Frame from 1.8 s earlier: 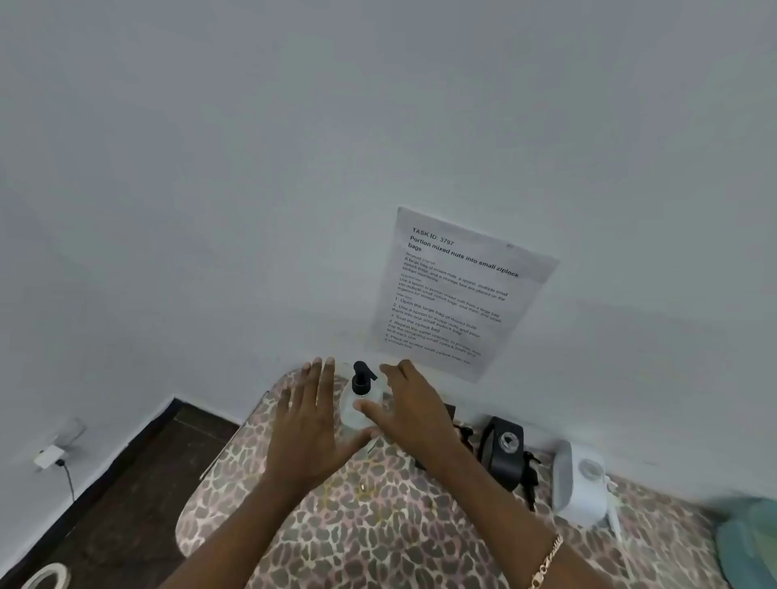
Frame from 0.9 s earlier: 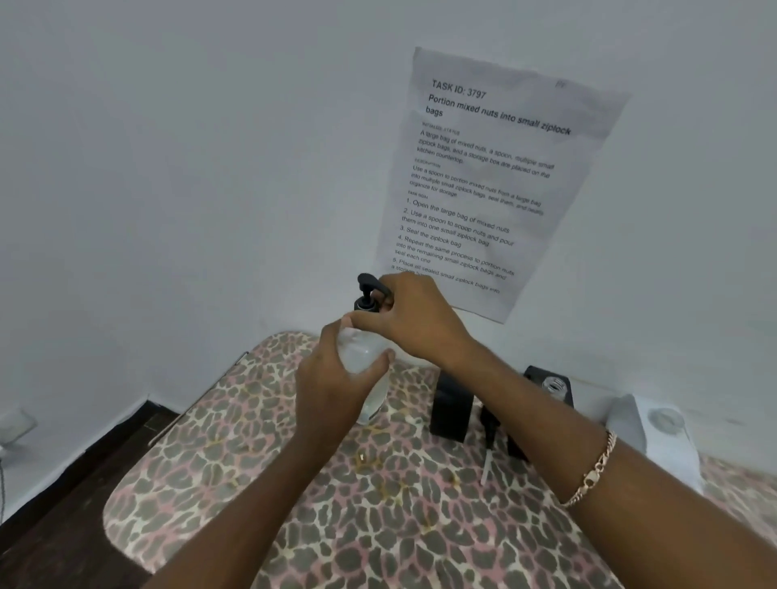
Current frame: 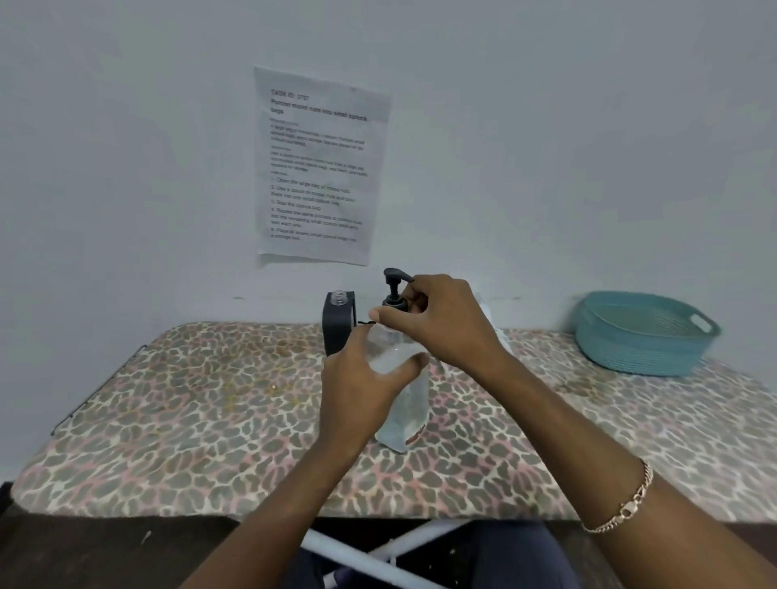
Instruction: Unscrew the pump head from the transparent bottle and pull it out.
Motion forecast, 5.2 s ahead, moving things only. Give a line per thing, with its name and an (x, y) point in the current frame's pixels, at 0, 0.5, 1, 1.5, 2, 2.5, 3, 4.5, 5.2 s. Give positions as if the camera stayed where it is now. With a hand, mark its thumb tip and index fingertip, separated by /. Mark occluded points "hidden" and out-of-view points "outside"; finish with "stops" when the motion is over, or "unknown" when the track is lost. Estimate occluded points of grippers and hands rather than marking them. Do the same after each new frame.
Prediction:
transparent bottle: (399, 383) (413, 396) (414, 397) (412, 399) (414, 399) (415, 398) (415, 399) (415, 398) (413, 413)
black pump head with long tube: (395, 293) (419, 308) (425, 309) (420, 310) (423, 312) (425, 312) (424, 313) (428, 304) (452, 115)
left hand: (421, 350)/(389, 335) (442, 382)/(400, 347) (437, 394)/(404, 359) (434, 396)/(405, 372) (438, 397)/(403, 366) (436, 396)/(405, 365) (436, 397)/(405, 368) (437, 399)/(402, 367) (426, 366)/(385, 309)
right hand: (373, 309)/(408, 317) (394, 325)/(428, 329) (407, 322)/(411, 310) (405, 322)/(416, 298) (411, 326)/(425, 288) (406, 325)/(422, 287) (406, 324)/(424, 292) (418, 322)/(423, 297) (451, 139)/(450, 86)

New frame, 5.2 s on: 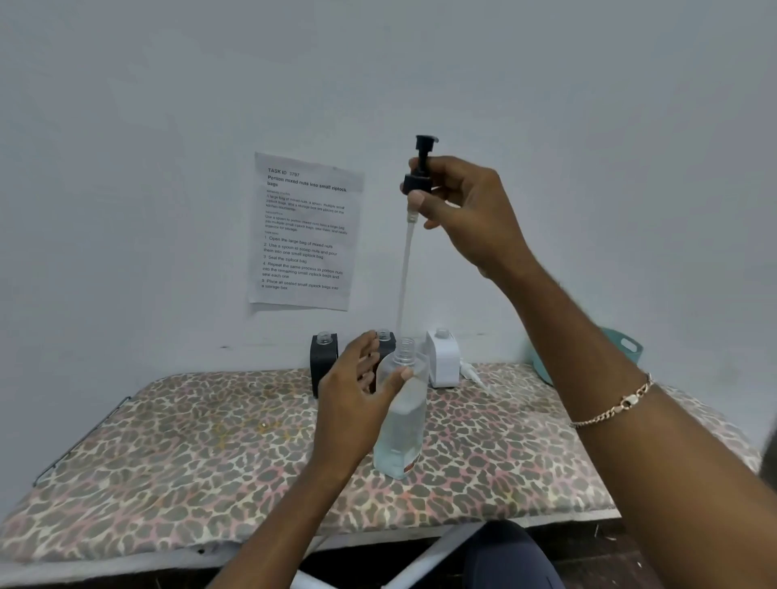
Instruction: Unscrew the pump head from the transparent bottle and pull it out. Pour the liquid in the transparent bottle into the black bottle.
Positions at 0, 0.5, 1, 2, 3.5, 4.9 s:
transparent bottle: (402, 410) (389, 411) (389, 411) (389, 411) (399, 395) (284, 406)
black pump head with long tube: (418, 182) (349, 193) (235, 276) (225, 412) stops
left hand: (409, 370)/(372, 330) (340, 349)/(336, 333) (253, 404)/(251, 397) (237, 482)/(237, 486) (430, 408)/(386, 376) (309, 402)/(273, 390)
right hand: (417, 198)/(414, 165) (347, 203)/(342, 180) (238, 285)/(238, 286) (222, 415)/(236, 419) (387, 346)/(403, 335) (305, 360)/(332, 363)

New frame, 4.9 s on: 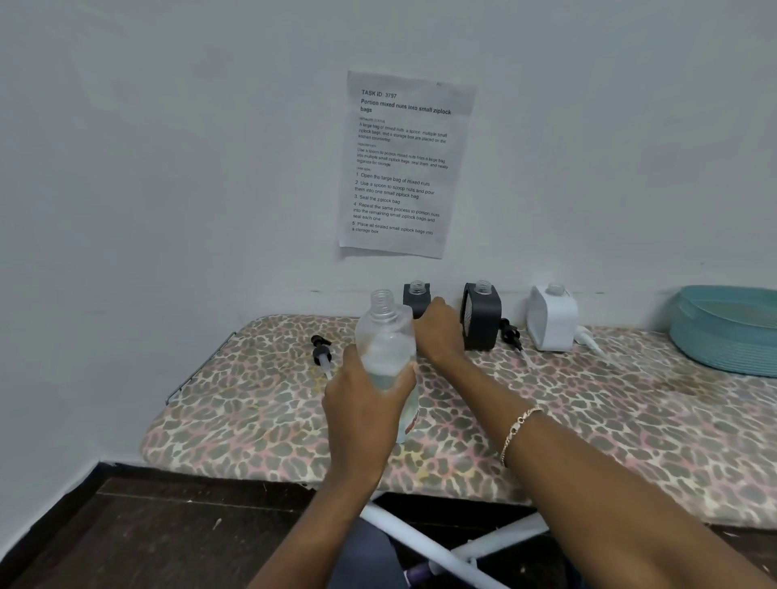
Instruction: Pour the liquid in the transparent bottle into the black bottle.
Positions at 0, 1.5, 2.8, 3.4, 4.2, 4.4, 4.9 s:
transparent bottle: (387, 362) (432, 351) (431, 369) (432, 365) stops
black square bottle: (416, 306) (535, 386) (520, 396) stops
left hand: (410, 358)/(371, 341) (438, 362)/(408, 345) (432, 400)/(434, 341) (423, 396)/(434, 337) (418, 384)/(440, 329) stops
right hand: (399, 311)/(426, 315) (521, 394)/(538, 380) (500, 416)/(518, 397) stops

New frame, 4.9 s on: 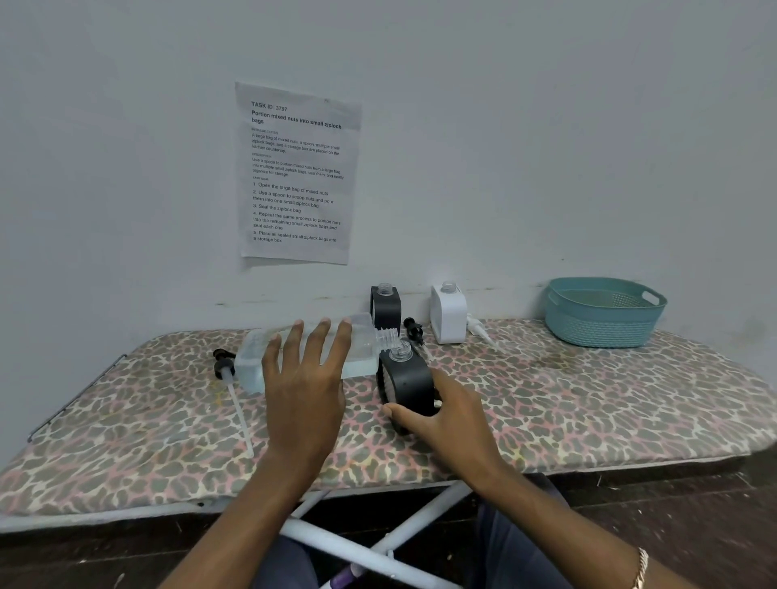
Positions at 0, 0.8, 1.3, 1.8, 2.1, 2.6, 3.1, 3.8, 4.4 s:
right hand: (387, 405)/(404, 386) (387, 405)/(404, 383) (390, 405)/(407, 379) (391, 403)/(407, 372) (394, 403)/(408, 371) (396, 403)/(408, 371) (401, 402)/(409, 376) stops

